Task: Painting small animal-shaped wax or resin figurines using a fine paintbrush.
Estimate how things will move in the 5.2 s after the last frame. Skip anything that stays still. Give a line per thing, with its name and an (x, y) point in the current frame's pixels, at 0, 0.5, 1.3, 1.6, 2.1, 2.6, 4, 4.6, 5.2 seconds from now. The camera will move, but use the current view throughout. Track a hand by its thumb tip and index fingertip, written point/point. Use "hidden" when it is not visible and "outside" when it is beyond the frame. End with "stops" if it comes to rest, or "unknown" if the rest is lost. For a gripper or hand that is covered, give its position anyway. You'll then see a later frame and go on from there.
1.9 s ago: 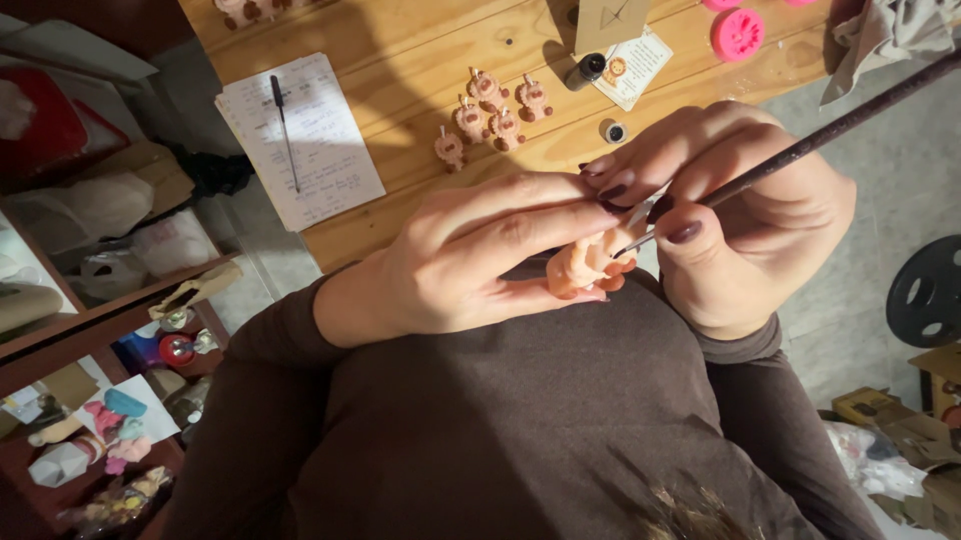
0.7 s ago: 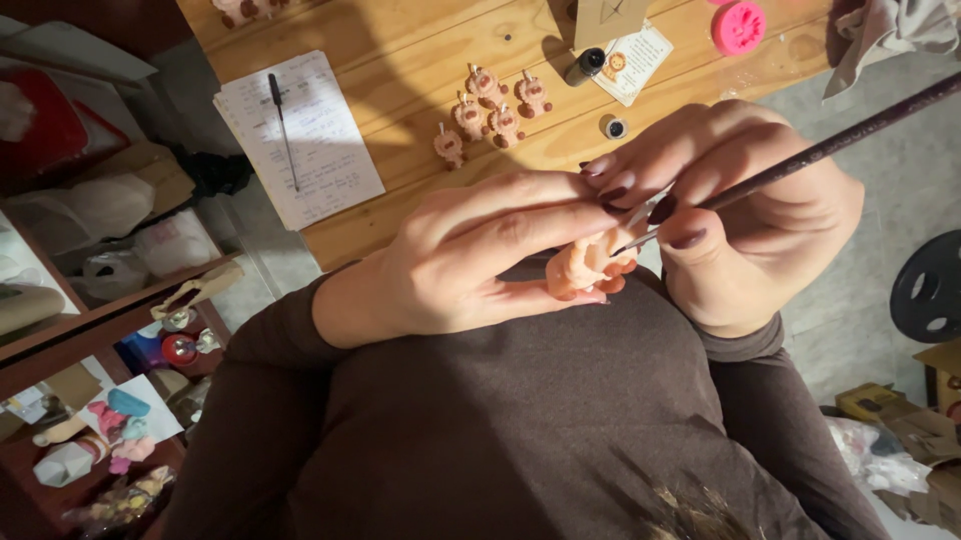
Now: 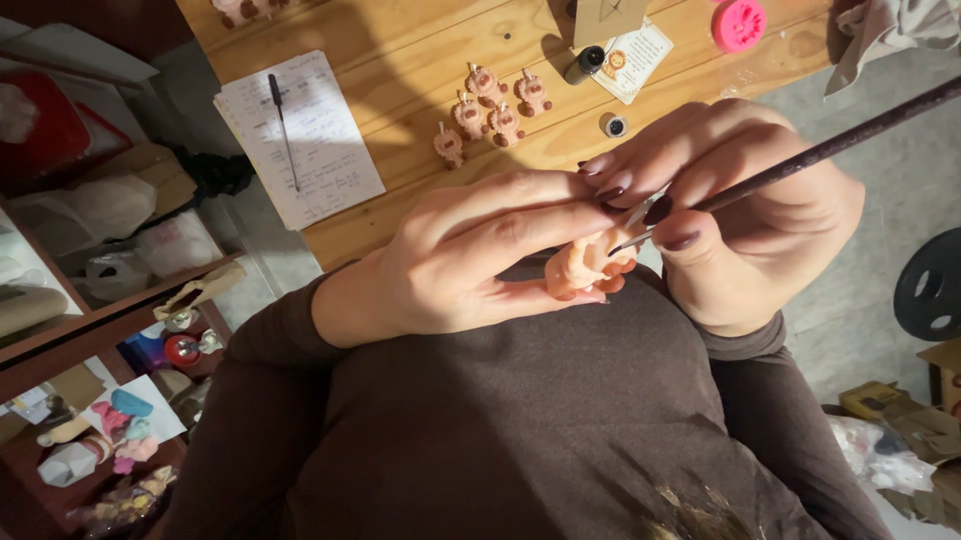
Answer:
fine paintbrush with dark handle: (791, 165) (795, 166) (791, 177) (790, 180) (792, 179) (792, 182) (815, 196) stops
right hand: (683, 228)/(689, 193) (697, 229)/(693, 191) (690, 241)/(692, 199) (690, 243)/(691, 201) (694, 243)/(693, 201) (695, 244)/(696, 203) (726, 252)/(715, 213) (716, 255)/(708, 216) (715, 257)/(709, 216)

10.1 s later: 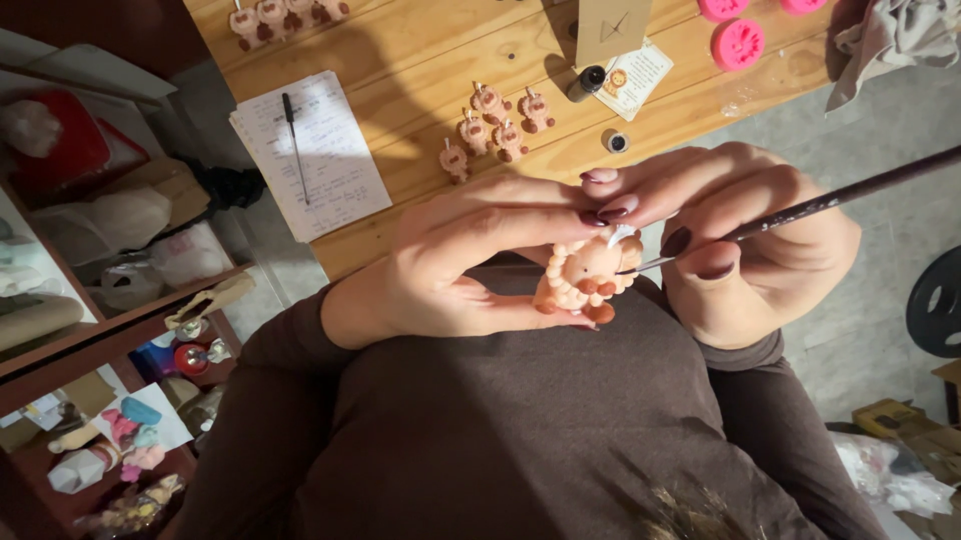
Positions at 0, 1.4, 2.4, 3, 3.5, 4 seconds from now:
fine paintbrush with dark handle: (799, 212) (789, 242) (773, 234) (847, 227) (859, 171) (673, 88)
peach lion figurine: (590, 276) (583, 274) (574, 270) (568, 260) (493, 198) (309, 127)
left hand: (589, 329)/(586, 227) (590, 311)/(593, 234) (590, 302)/(589, 225) (587, 299)/(579, 224) (503, 233)/(476, 153) (332, 145)/(297, 108)
right hand: (712, 266)/(702, 231) (701, 281)/(701, 240) (676, 277)/(683, 242) (828, 255)/(794, 214) (875, 181)/(828, 138) (673, 97)/(645, 108)

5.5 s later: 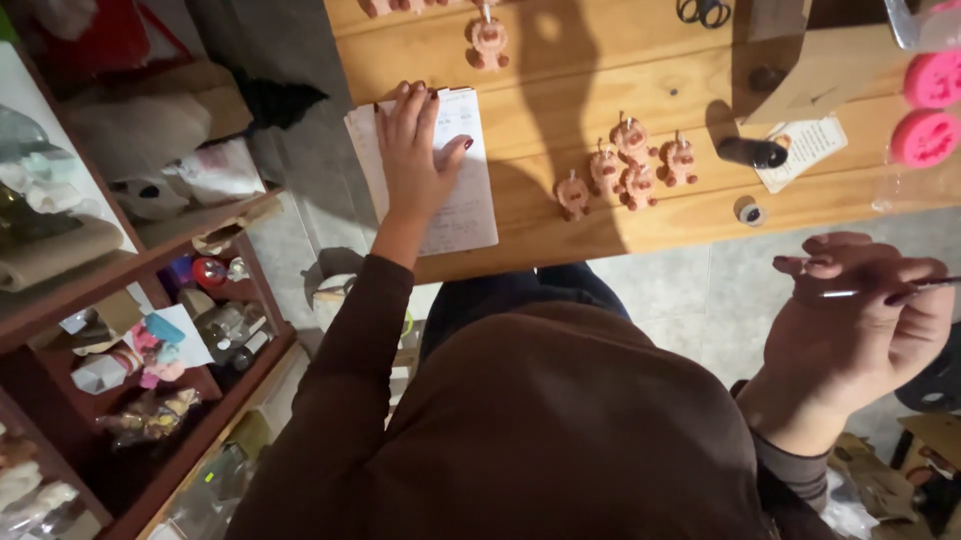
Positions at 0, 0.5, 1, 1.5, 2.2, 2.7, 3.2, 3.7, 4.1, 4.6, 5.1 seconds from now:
fine paintbrush with dark handle: (908, 287) (943, 305) (955, 346) outside (774, 208) (762, 203) (759, 202) (806, 220) outside outside (710, 243)
peach lion figurine: (572, 193) (572, 193) (513, 152) (580, 232) (674, 325) (670, 323) (668, 326) (673, 327) (763, 353) (835, 379) (690, 265)
small clear cup of black paint: (749, 213) (749, 213) (749, 213) (749, 213) (749, 213) (749, 213) (749, 213) (749, 213) (749, 213) (749, 213) (709, 208)
stack of handwritten papers: (425, 172) (404, 178) (374, 170) stops
ballpoint pen with black cap: hidden (403, 168) (379, 173) stops
left hand: (465, 139)/(436, 99) (485, 159)/(475, 133) (520, 172)/(502, 121) (578, 280)/(576, 213) (663, 372)/(719, 287) (655, 366)/(703, 285) (649, 367)/(697, 284) (653, 364)/(701, 285) (723, 387)/(826, 318) (781, 407)/(928, 359) (668, 288)/(724, 225)
right hand: (885, 297)/(862, 285) (917, 304)/(891, 291) (935, 335)/(909, 317) (933, 384)/(906, 351) (728, 196)/(736, 196) (715, 190)/(720, 193) (715, 189)/(721, 191) (750, 196)/(744, 206) outside outside (696, 215)/(756, 202)

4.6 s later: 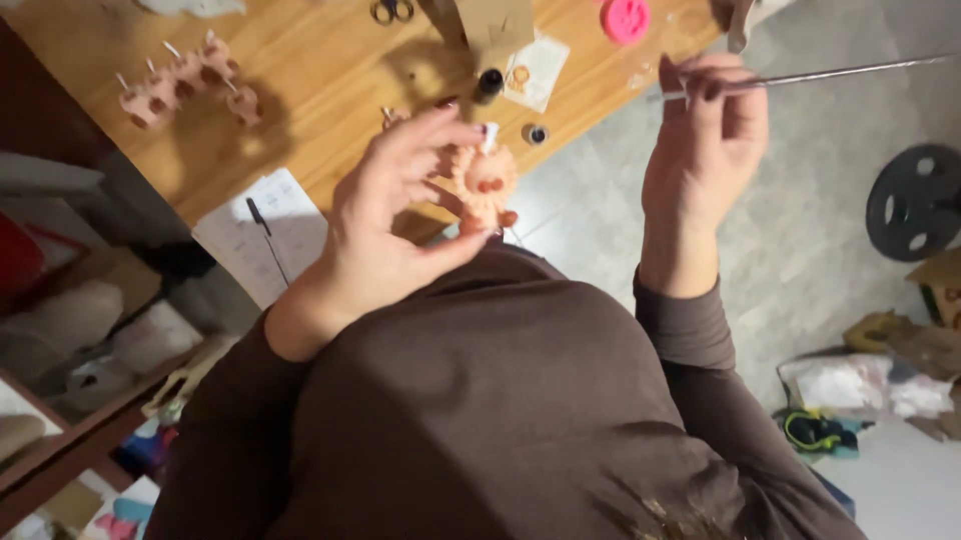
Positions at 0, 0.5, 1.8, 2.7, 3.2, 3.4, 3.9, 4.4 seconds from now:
fine paintbrush with dark handle: (796, 78) (548, 166) (646, 205) (788, 303) (779, 331) (768, 344) (769, 310) (770, 331)
peach lion figurine: (485, 183) (467, 178) hidden (501, 151) stops
small clear cup of black paint: (536, 135) (539, 142) (561, 197) (568, 197) (561, 200) (561, 205) (565, 216) (566, 225)
left hand: (493, 233)/(450, 119) (474, 208)/(450, 131) (544, 215)/(570, 165) (554, 233)/(573, 180) (555, 231)/(577, 177) (555, 236)/(578, 184) (563, 249)/(581, 198) (566, 258)/(587, 208)
right hand: (707, 89)/(699, 91) (527, 150)/(555, 113) (556, 226)/(635, 143) (736, 295)/(741, 269) (705, 286)/(723, 272) (672, 272)/(698, 269) (699, 272)/(713, 259) (678, 279)/(705, 271)

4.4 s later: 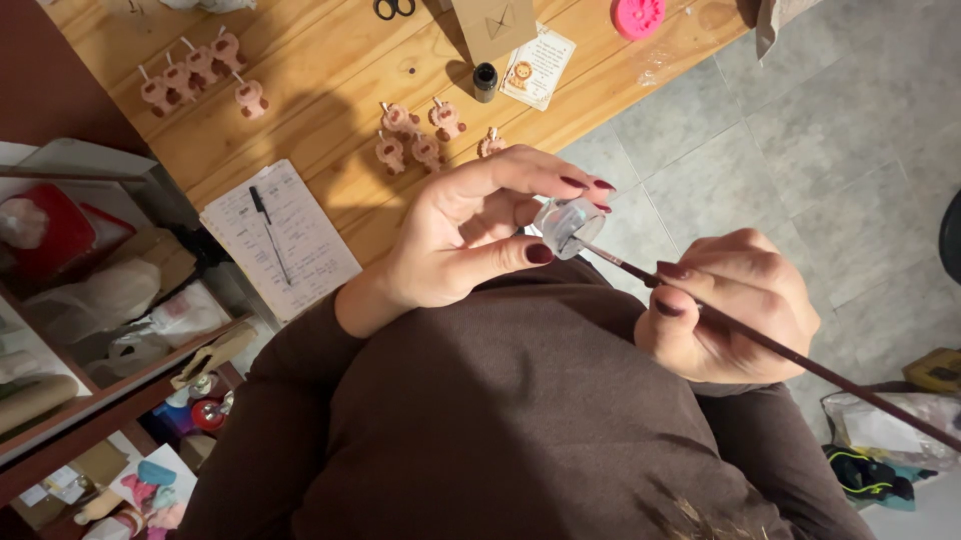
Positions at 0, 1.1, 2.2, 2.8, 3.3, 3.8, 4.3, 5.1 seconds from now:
fine paintbrush with dark handle: (763, 341) (764, 340) (756, 348) (670, 208) (627, 134) (569, 143) (738, 121) (703, 93)
peach lion figurine: (491, 144) (491, 144) (491, 144) (491, 144) (491, 144) (473, 144) (467, 136) hidden
small clear cup of black paint: (569, 225) (571, 227) (566, 222) (549, 205) (542, 108) (527, 120) (533, 141) (533, 141)
left hand: (546, 254)/(563, 202) (546, 256)/(566, 203) (541, 246)/(558, 193) (544, 229)/(557, 149) (488, 185)/(473, 130) (495, 187)/(482, 133) (494, 185)/(484, 138) (475, 237)/(403, 159)
right hand: (666, 280)/(697, 274) (652, 281)/(683, 272) (652, 282)/(657, 272) (593, 254)/(671, 195) (572, 125)/(613, 89) (541, 150)/(561, 118) (686, 131)/(678, 131) (673, 116)/(660, 113)

